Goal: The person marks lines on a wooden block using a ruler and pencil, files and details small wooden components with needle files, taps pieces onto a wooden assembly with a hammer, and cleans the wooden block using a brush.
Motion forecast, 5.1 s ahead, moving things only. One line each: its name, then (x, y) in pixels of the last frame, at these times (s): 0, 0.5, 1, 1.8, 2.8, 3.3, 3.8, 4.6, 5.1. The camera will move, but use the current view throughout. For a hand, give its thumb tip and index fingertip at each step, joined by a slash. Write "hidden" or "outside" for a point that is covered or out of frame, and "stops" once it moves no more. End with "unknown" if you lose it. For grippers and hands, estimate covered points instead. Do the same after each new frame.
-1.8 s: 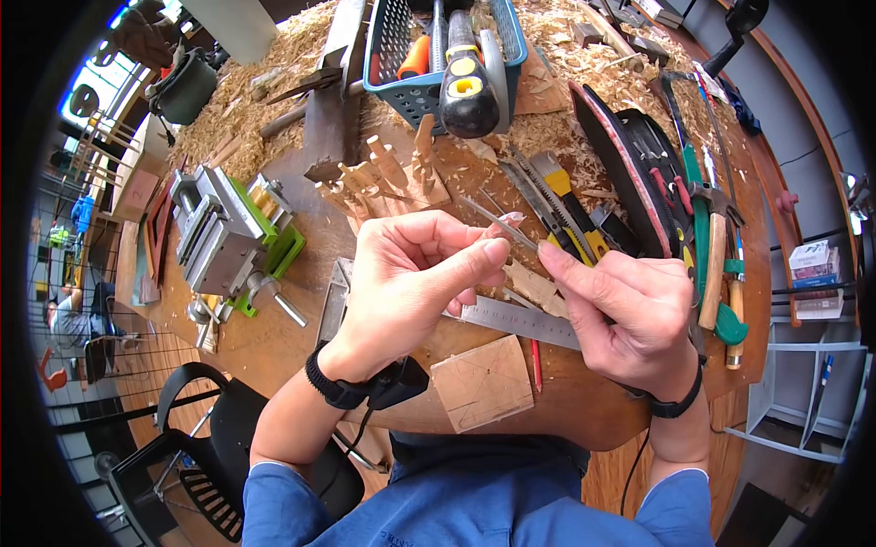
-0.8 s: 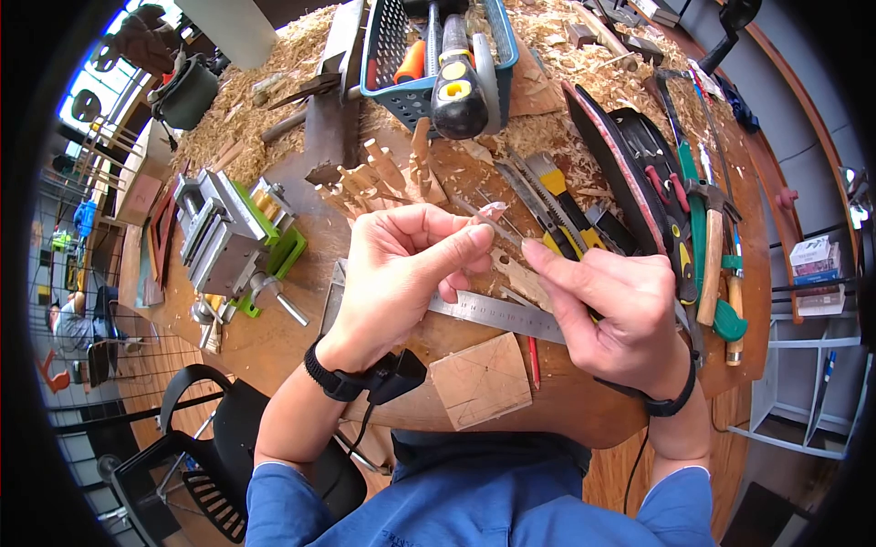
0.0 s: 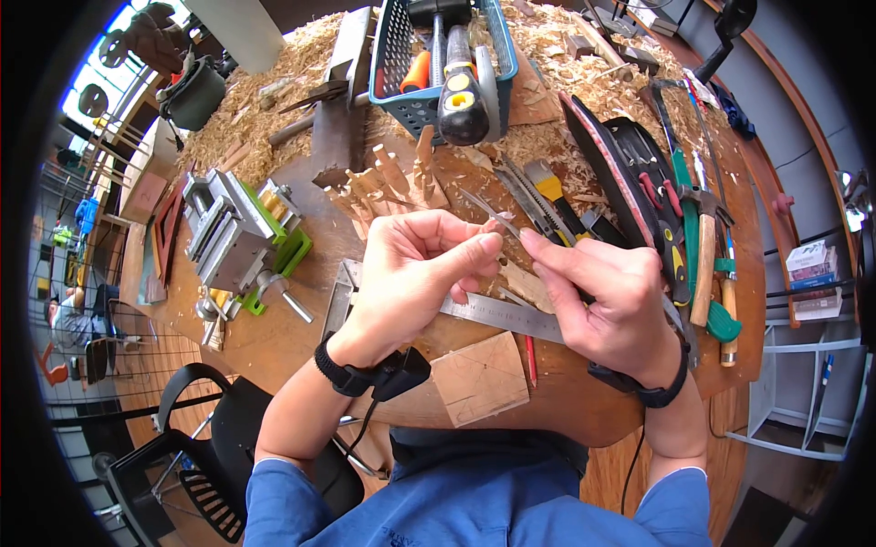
needle file with red handle: (511, 227) (524, 228) (515, 232) (515, 228) (540, 231) (522, 233) (549, 228) (556, 229) (534, 243)
left hand: (493, 235)/(492, 239) (482, 224)/(481, 230) (485, 227)/(485, 230) (503, 245)/(501, 248) (494, 235)/(493, 240) (492, 238)/(492, 241) (492, 239)/(494, 233) (490, 246)/(487, 234) (488, 245)/(469, 225)
right hand: (549, 268)/(529, 239) (558, 265)/(538, 234) (551, 270)/(532, 239) (548, 267)/(529, 235) (566, 268)/(548, 237) (559, 268)/(541, 240) (583, 262)/(565, 237) (589, 264)/(573, 237) (578, 275)/(556, 255)

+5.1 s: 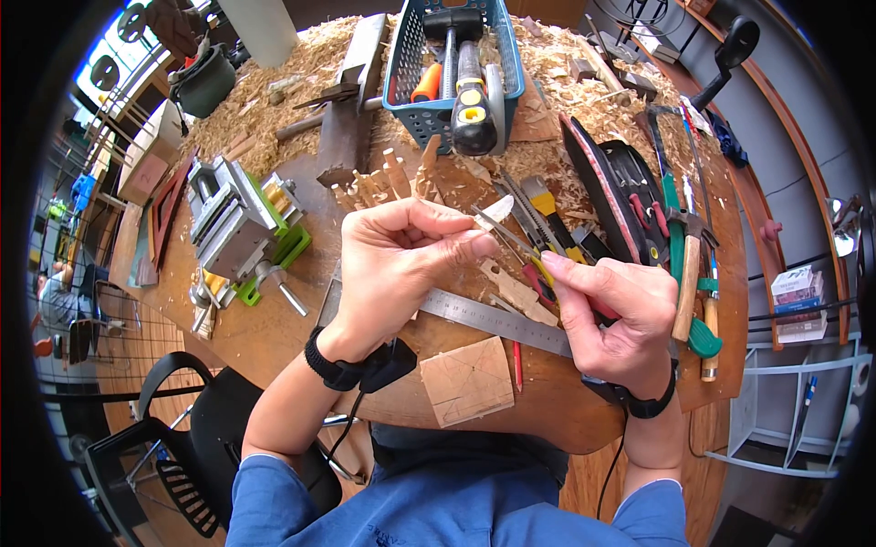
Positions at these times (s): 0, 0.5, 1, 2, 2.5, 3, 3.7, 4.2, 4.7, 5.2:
small tapered wooden piece: (491, 215) (493, 218) (490, 215) (490, 224) (491, 224) (491, 224) (491, 214) (493, 217) (500, 232) (489, 245)
needle file with red handle: (530, 250) (555, 226) (529, 234) (525, 239) (524, 240) (527, 241) (524, 242) (557, 220) (530, 239) (534, 265)
left hand: (486, 249)/(471, 230) (471, 232)/(459, 231) (470, 226)/(460, 229) (477, 238)/(461, 238) (478, 234)/(463, 238) (477, 239)/(460, 236) (474, 226)/(468, 222) (469, 228)/(468, 222) (462, 233)/(486, 214) (469, 249)/(477, 238)
right hand: (568, 282)/(550, 261) (577, 258)/(564, 231) (567, 261)/(552, 239) (562, 266)/(547, 240) (560, 266)/(548, 239) (563, 267)/(547, 244) (556, 272)/(539, 245) (575, 257)/(567, 222) (576, 283)/(549, 249) (568, 306)/(553, 270)

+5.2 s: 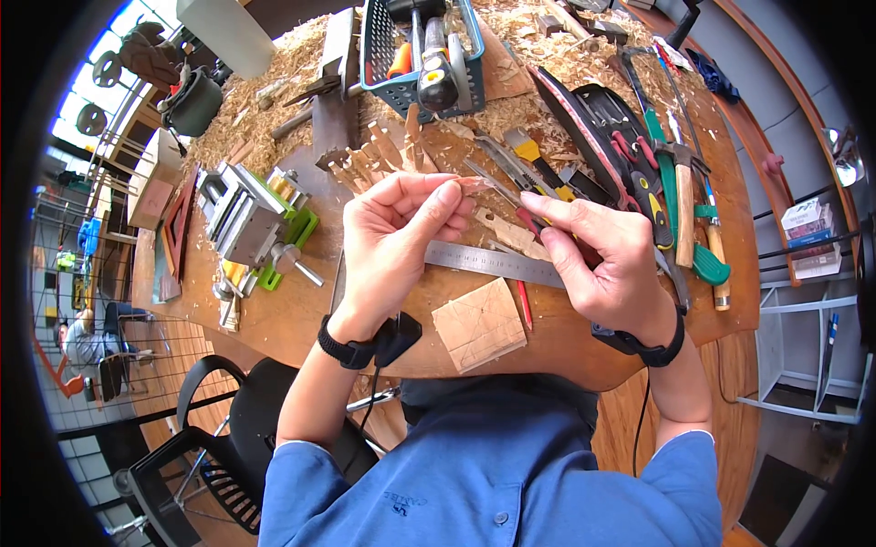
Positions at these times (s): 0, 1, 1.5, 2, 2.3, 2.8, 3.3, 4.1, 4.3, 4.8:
small tapered wooden piece: (469, 186) (466, 181) (458, 180) (462, 183) (454, 177) (452, 172) (473, 186) (464, 181) (474, 184) (462, 179)
needle file with red handle: (512, 196) (491, 185) (493, 193) (485, 192) (488, 191) (489, 191) (496, 181) (489, 189) (499, 172) (490, 193)
left hand: (451, 190)/(458, 183) (454, 179)/(452, 182) (446, 180)/(443, 186) (450, 182)/(446, 187) (446, 178)/(445, 183) (442, 176)/(440, 183) (461, 188)/(456, 195) (455, 185)/(453, 190) (457, 185)/(451, 193) (449, 179)/(444, 187)
right hand: (552, 231)/(529, 196) (542, 222)/(503, 190) (540, 232)/(500, 196) (539, 229)/(498, 196) (539, 224)/(498, 192) (539, 222)/(498, 193) (544, 216)/(507, 183) (543, 222)/(503, 192) (544, 214)/(508, 179) (545, 227)/(503, 196)

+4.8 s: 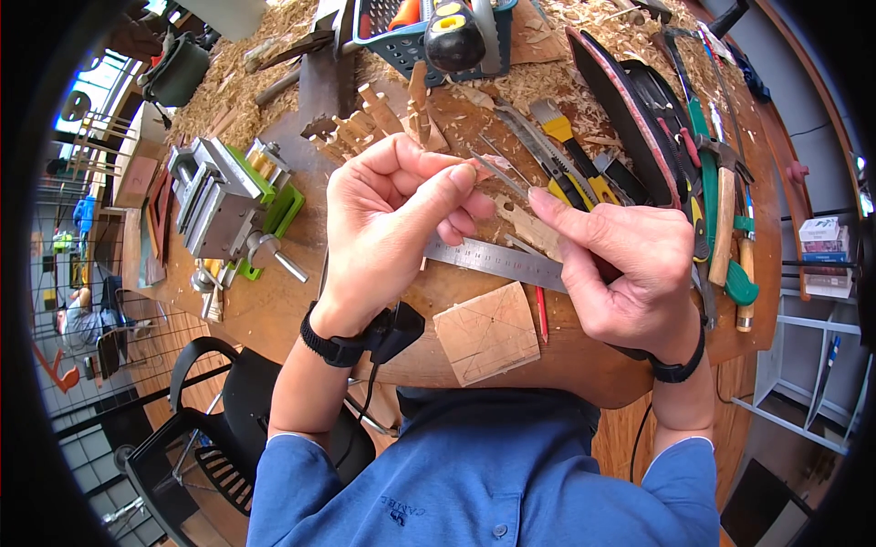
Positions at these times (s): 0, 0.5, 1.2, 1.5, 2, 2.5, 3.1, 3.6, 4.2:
small tapered wooden piece: (482, 168) (497, 179) (486, 169) (486, 168) (484, 157) (489, 162) (500, 174) stops
needle file with red handle: (519, 189) (515, 178) (512, 182) (536, 158) (515, 174) stops
left hand: (464, 167)/(457, 176) (474, 175)/(474, 181) (466, 172)/(468, 173) (465, 169)/(468, 172) (451, 153)/(472, 161) (460, 163)/(474, 166) (465, 166)/(480, 165) (469, 171)/(483, 169) (469, 170)/(485, 171)
right hand: (583, 239)/(538, 197) (578, 230)/(532, 190) (576, 228)/(533, 191) (585, 214)/(549, 166) (568, 231)/(526, 184) (568, 230)/(529, 183) (568, 231)/(529, 184) (577, 220)/(537, 179) (568, 226)/(531, 180)

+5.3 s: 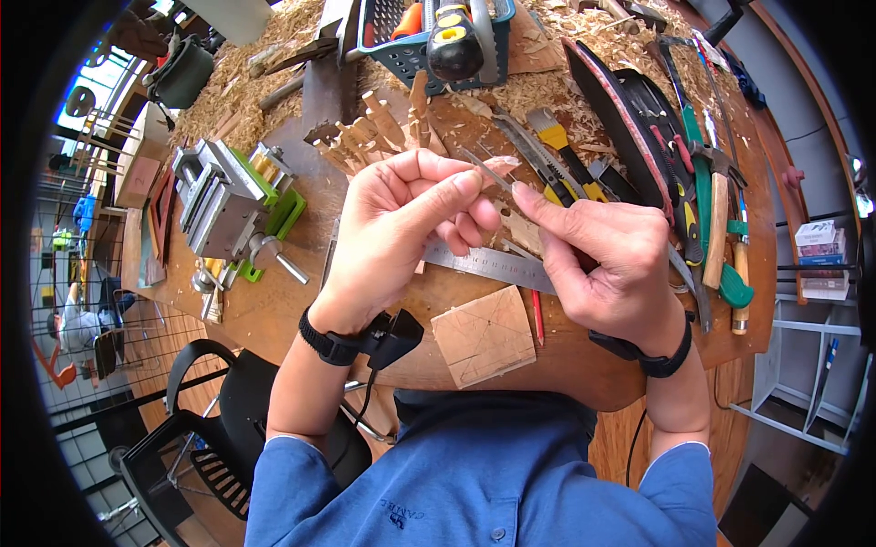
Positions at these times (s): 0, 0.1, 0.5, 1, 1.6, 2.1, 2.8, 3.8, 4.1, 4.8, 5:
right hand: (557, 235)/(519, 193) (558, 233)/(520, 190) (559, 235)/(519, 192) (575, 227)/(536, 183) (568, 227)/(531, 186) (566, 224)/(531, 184) (567, 226)/(532, 186) (563, 224)/(529, 188) (564, 221)/(531, 187) (568, 220)/(537, 185) (564, 223)/(529, 187)

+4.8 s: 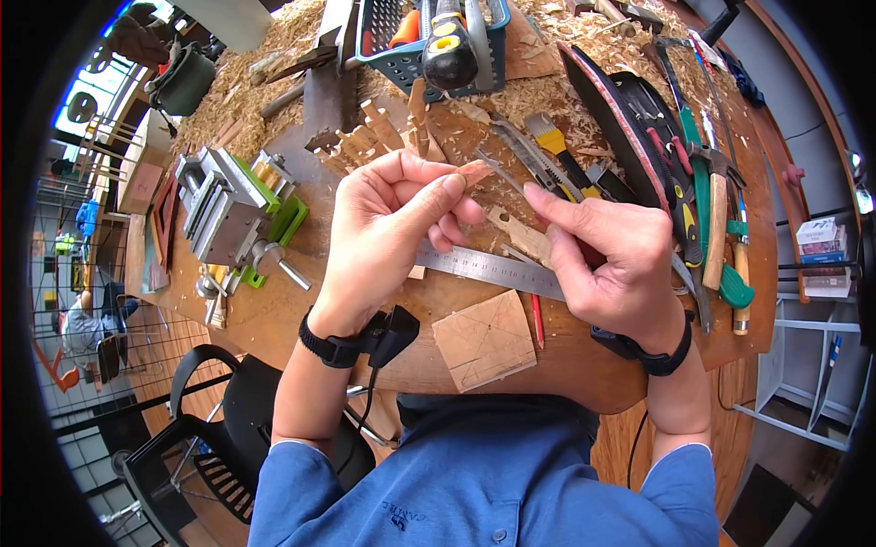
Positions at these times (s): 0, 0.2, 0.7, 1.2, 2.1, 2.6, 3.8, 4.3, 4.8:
small tapered wooden piece: (474, 172) (481, 179) (468, 171) (474, 173) (476, 170) (478, 172) (484, 182) (471, 168) (486, 186)

